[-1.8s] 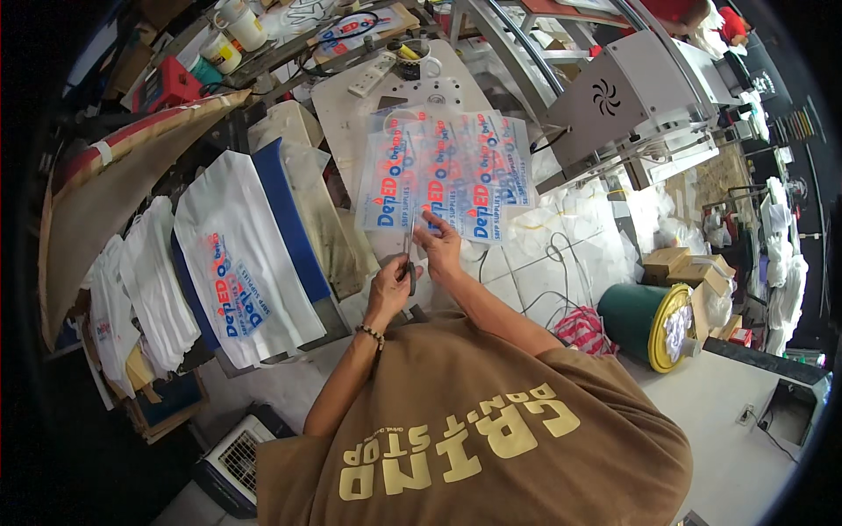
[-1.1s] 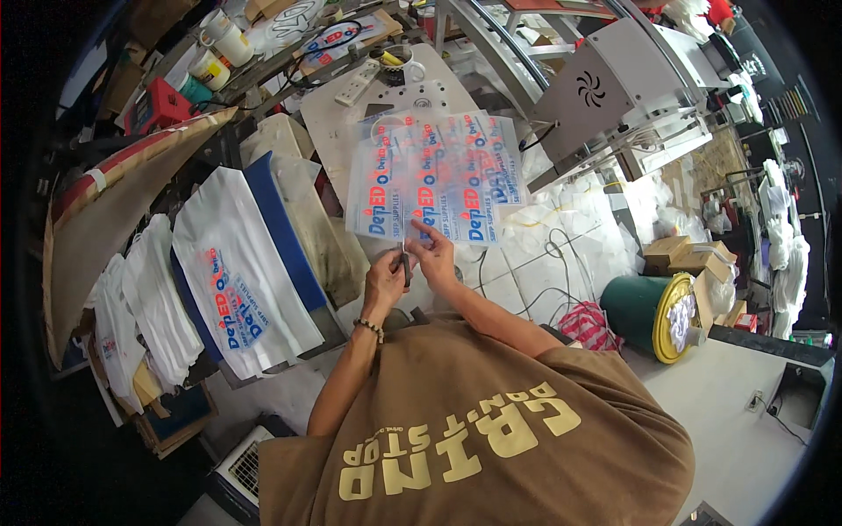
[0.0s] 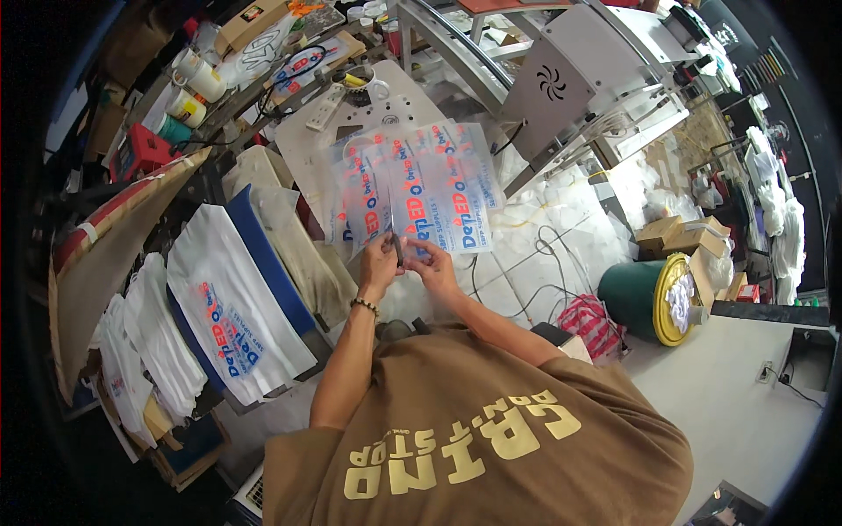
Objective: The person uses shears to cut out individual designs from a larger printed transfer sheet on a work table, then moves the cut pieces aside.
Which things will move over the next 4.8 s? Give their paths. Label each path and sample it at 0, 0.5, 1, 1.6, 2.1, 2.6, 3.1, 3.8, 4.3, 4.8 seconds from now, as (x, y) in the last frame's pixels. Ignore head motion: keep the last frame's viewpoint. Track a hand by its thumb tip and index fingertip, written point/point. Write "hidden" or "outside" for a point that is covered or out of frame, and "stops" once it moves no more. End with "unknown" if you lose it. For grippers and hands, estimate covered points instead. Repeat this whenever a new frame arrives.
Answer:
black-handled shears: (395, 241) (398, 212) (419, 212) (369, 216) (367, 143) (373, 129) (320, 217) (204, 341) (182, 326) (306, 296)
printed transfer sheet: (421, 195) (443, 193) (462, 193) (450, 190) (441, 187) (439, 174) (462, 158) (458, 155) (446, 165) (466, 162)
cut transfer design strip: hidden hidden (363, 186) (362, 195) (390, 186) (385, 185) (372, 218) (266, 328) (227, 342) (231, 334)
left hand: (403, 235)/(402, 235) (407, 210)/(402, 211) (416, 224)/(407, 215) (375, 202)/(373, 214) (378, 152)/(361, 138) (369, 144)/(364, 132) (333, 226)/(315, 209) (216, 335)/(198, 323) (186, 328)/(179, 315) (320, 296)/(306, 282)
right hand: (406, 258)/(406, 239) (416, 262)/(416, 243) (430, 258)/(434, 241) (460, 205)/(432, 226) (428, 225)/(426, 227) (429, 232)/(420, 238) (393, 173)/(411, 130) (463, 150)/(486, 125) (484, 141)/(499, 141) (488, 156)/(492, 154)

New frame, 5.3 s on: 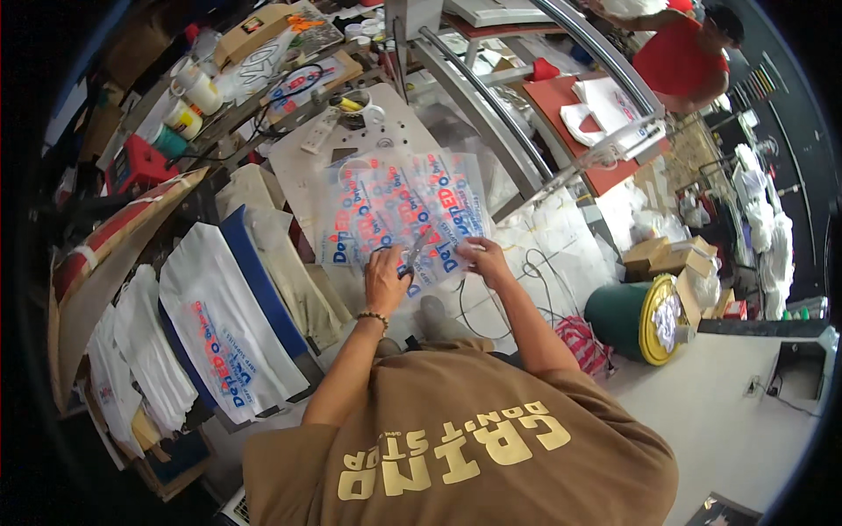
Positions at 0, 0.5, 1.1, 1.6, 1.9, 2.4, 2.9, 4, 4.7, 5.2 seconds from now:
black-handled shears: (412, 258) (408, 265) (389, 252) (390, 336) (392, 323) (392, 323) (389, 319) (387, 285) (391, 246) (407, 246)
printed transfer sheet: (432, 221) (432, 224) (418, 239) (397, 242) (387, 247) (385, 247) (384, 252) (407, 256) (420, 251) (444, 277)
left hand: (407, 271)/(402, 245) (399, 271)/(400, 247) (395, 270)/(386, 254) (399, 354)/(387, 344) (402, 338)/(389, 326) (402, 336)/(390, 324) (398, 325)/(391, 317) (396, 279)/(392, 277) (403, 246)/(394, 246) (414, 253)/(403, 252)
right hand: (459, 245)/(464, 239) (464, 246)/(468, 239) (445, 275)/(457, 252) (412, 288)/(419, 267) (399, 294)/(408, 273) (394, 296)/(404, 277) (392, 298)/(400, 277) (399, 305)/(404, 284) (410, 303)/(416, 284) (451, 314)/(451, 305)

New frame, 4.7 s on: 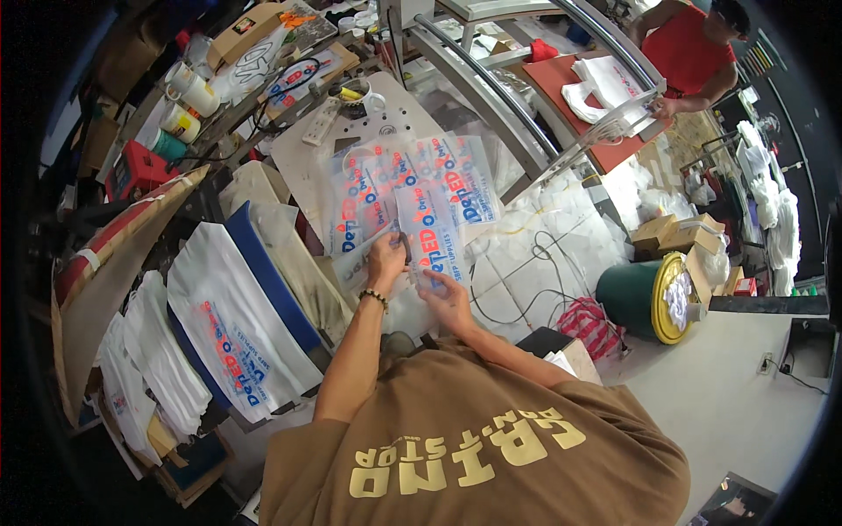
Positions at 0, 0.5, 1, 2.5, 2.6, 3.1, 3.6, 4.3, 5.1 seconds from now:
black-handled shears: (399, 234) (415, 232) (394, 295) (281, 339) (243, 363) (204, 364) (356, 275) (366, 245) (363, 245)
printed transfer sheet: (429, 237) (454, 262) (401, 252) (310, 310) (263, 328) (237, 354) stops
large printed transfer sheet: hidden hidden hidden (401, 206) (401, 206) (406, 198) (396, 201) (414, 195) (417, 194)
left hand: (411, 233)/(402, 234) (423, 240)/(412, 239) (401, 308)/(391, 295) (288, 325)/(266, 324) (255, 345)/(235, 342) (209, 365)/(195, 354) (363, 282)/(349, 274) (374, 259)/(357, 246) (373, 259)/(355, 248)
right hand: (422, 290)/(426, 270) (463, 299)/(463, 290) (461, 281)/(461, 269) (365, 303)/(369, 304) (366, 299)/(370, 299) (417, 244)/(411, 219) (399, 252)/(394, 231) (467, 185)/(478, 169) (477, 170)/(478, 168)

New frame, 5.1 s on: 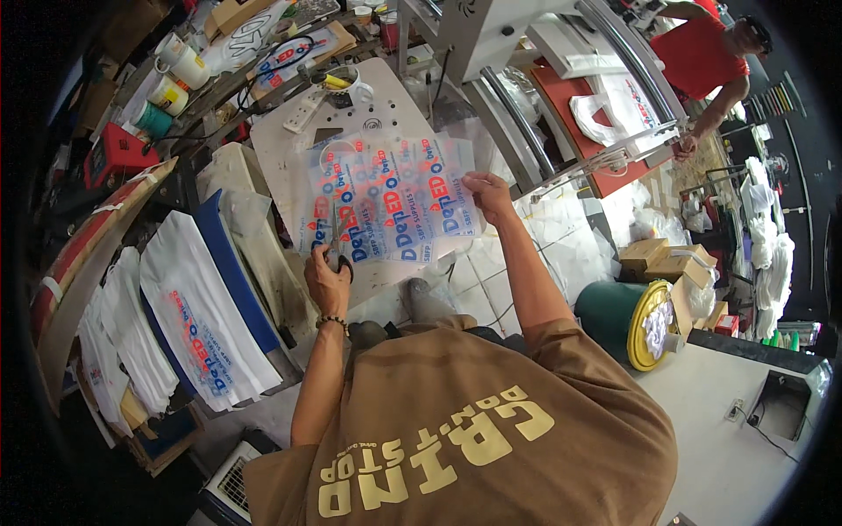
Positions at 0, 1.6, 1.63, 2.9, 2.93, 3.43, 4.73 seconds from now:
black-handled shears: (334, 243) (384, 317) (386, 316) (393, 303) (393, 303) (391, 305) (397, 280)
large printed transfer sheet: (392, 200) (398, 208) (398, 209) (391, 211) (391, 211) (391, 211) (387, 217)
left hand: (343, 258)/(326, 246) (389, 333)/(381, 314) (390, 333)/(381, 313) (401, 314)/(394, 300) (401, 315)/(395, 300) (400, 317)/(393, 301) (405, 280)/(397, 277)
right hand: (464, 175)/(466, 172) (431, 267)/(440, 256) (429, 267)/(438, 256) (408, 274)/(423, 257) (408, 273)/(424, 257) (406, 271)/(426, 257) (405, 279)/(417, 260)

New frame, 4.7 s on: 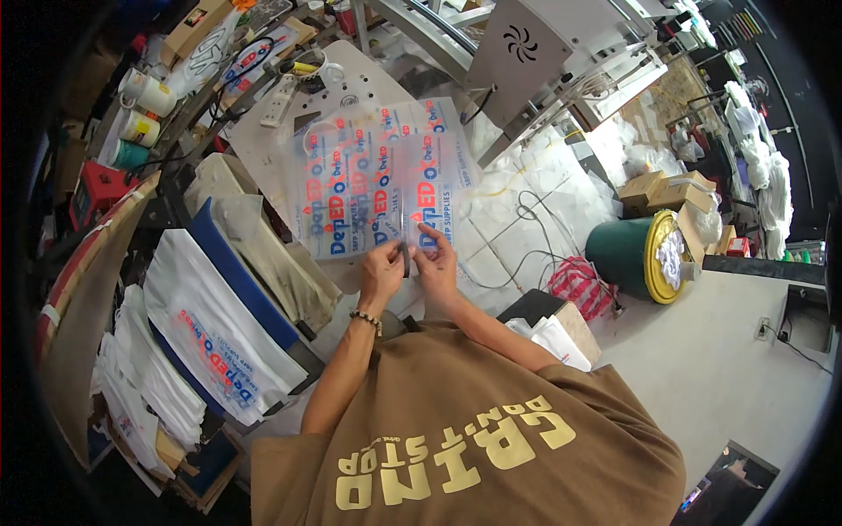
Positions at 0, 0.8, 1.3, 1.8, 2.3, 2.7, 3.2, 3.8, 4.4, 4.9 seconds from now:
black-handled shears: (404, 247) (407, 218) (405, 213) (401, 206) (400, 233) (400, 236) (402, 227) (405, 223) (411, 213) (371, 224)
large printed transfer sheet: (382, 187) (368, 179) (364, 177) (357, 181) (361, 180) (366, 185) (358, 181) (365, 185) (355, 196) (350, 177)
cut transfer design strip: hidden (436, 192) (439, 193) (432, 201) (432, 204) (433, 207) (441, 205) (445, 198) (450, 210) (425, 199)
left hand: (412, 245)/(404, 245) (414, 216)/(405, 214) (414, 216)/(403, 210) (410, 218)/(403, 217) (408, 247)/(396, 239) (406, 248)/(392, 239) (414, 235)/(396, 216) (407, 239)/(401, 223) (414, 232)/(407, 216) (389, 239)/(377, 229)
right hand: (412, 245)/(420, 224) (420, 245)/(430, 223) (449, 227)/(457, 228) (419, 157)/(405, 130) (425, 166)/(400, 156) (427, 168)/(403, 153) (432, 180)/(402, 166) (433, 195)/(397, 180) (437, 203)/(395, 190) (450, 185)/(411, 172)

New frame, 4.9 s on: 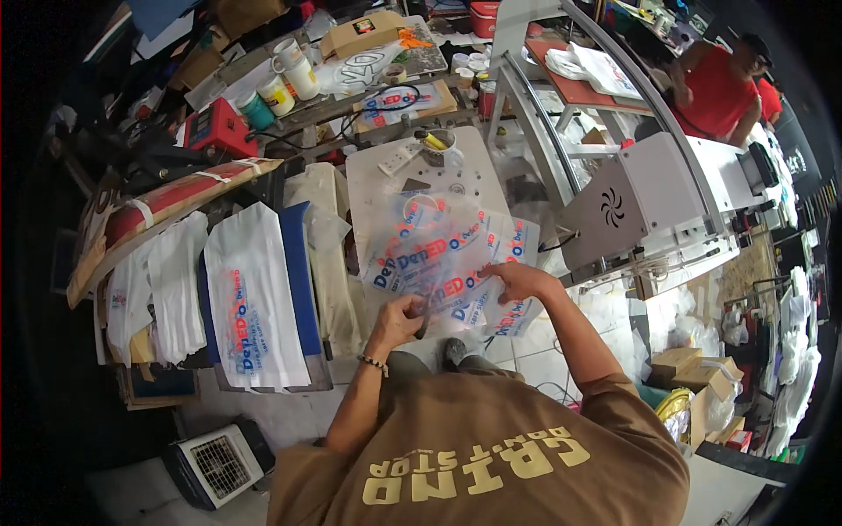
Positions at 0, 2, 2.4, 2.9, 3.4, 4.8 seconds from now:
black-handled shears: (428, 300) (369, 161) (379, 153) (382, 192) (382, 232) (366, 261)
large printed transfer sheet: (428, 256) (428, 256) (428, 256) (442, 266) (447, 266) (429, 258)
cut transfer design strip: (480, 302) (374, 180) (385, 172) (372, 168) stops
left hand: (435, 319)/(430, 306) (370, 167)/(373, 153) (378, 159)/(382, 143) (381, 205)/(377, 196) (390, 241)/(380, 228) (383, 273)/(375, 264)
right hand: (505, 301)/(480, 274) (413, 184)/(403, 172) (426, 182)/(416, 167) (487, 248)/(500, 237) (480, 289)/(490, 289) (444, 293)/(455, 280)

